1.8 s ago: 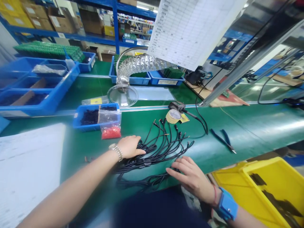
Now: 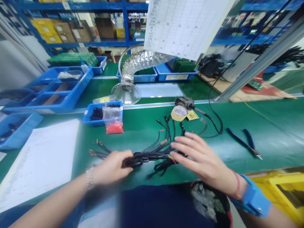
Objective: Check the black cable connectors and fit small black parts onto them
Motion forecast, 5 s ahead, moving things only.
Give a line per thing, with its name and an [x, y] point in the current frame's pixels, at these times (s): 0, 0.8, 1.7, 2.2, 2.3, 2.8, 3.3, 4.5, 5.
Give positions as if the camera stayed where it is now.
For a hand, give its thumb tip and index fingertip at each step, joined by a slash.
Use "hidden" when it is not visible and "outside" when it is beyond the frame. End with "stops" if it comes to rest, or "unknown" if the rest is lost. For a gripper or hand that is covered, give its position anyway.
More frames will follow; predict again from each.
bundle of coiled black cables: [135, 161] [141, 130] [150, 130] [150, 129] [150, 129] [141, 131] [142, 134] [143, 101] hidden
left hand: [130, 168]/[130, 165] [150, 128]/[145, 113] [141, 116]/[144, 104] [154, 116]/[150, 102] [156, 118]/[149, 102] [119, 80]/[126, 90] [102, 75]/[117, 86] [152, 107]/[150, 101] unknown
right hand: [185, 162]/[172, 160] [153, 124]/[151, 109] [150, 123]/[147, 119] [143, 129]/[145, 119] [144, 129]/[145, 119] [144, 141]/[143, 136] [144, 147]/[142, 139] unknown

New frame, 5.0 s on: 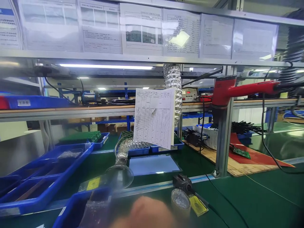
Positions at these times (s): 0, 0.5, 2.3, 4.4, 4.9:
blue tray of black parts with cardboard divider: [31, 189] [31, 189] [31, 189] [34, 187] [55, 185]
right hand: outside/[130, 226] [146, 194]/[139, 203] outside unknown

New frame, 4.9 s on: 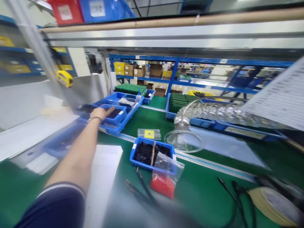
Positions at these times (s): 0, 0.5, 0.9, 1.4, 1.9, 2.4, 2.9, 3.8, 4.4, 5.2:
blue tray of black parts with cardboard divider: [128, 127] [169, 143] [219, 189] [207, 185] [207, 182] stops

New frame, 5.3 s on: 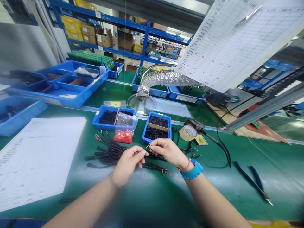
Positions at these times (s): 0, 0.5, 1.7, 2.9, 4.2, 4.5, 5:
single black cable with stripped wires: [144, 150] [145, 151] [146, 150] [145, 151] [119, 140] [136, 153] [146, 163]
small black sleeve: [150, 145] [148, 148] [148, 147] [146, 150] [119, 135] [137, 149] [148, 161]
left hand: [145, 151]/[147, 156] [145, 152]/[145, 156] [144, 151]/[146, 158] [146, 153]/[143, 157] [131, 142]/[135, 147] [147, 156]/[152, 158] [155, 167]/[157, 173]
right hand: [151, 147]/[150, 150] [149, 147]/[149, 149] [150, 147]/[149, 146] [153, 146]/[152, 144] [159, 168]/[157, 168] [163, 162]/[158, 161] [158, 172]/[155, 166]

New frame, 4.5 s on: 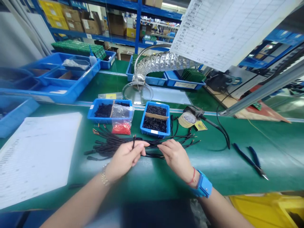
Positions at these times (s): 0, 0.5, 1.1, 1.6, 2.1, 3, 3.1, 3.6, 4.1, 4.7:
single black cable with stripped wires: [133, 143] [144, 153] [144, 148] [137, 143] [137, 142] [135, 139] stops
single black cable with stripped wires: hidden [156, 155] [152, 151] [147, 143] [146, 142] [144, 139] [144, 139] stops
small black sleeve: [134, 139] [147, 150] [145, 145] [138, 140] [138, 139] [135, 135] stops
small black sleeve: hidden hidden hidden hidden hidden [150, 130] [149, 130] [149, 132] [149, 131] [147, 139]
left hand: [144, 145]/[150, 147] [153, 155]/[157, 160] [150, 152]/[149, 162] [145, 144]/[147, 149] [145, 143]/[146, 148] [143, 141]/[143, 148] [143, 141]/[143, 148] [143, 141]/[143, 147] [143, 141]/[145, 146] [144, 142]/[145, 148]
right hand: [162, 150]/[158, 149] [157, 160]/[154, 154] [155, 147]/[156, 152] [155, 121]/[153, 123] [153, 122]/[151, 124] [151, 131]/[150, 132] [152, 131]/[150, 131] [150, 133]/[149, 134] [152, 133]/[150, 131] [148, 138]/[148, 139]

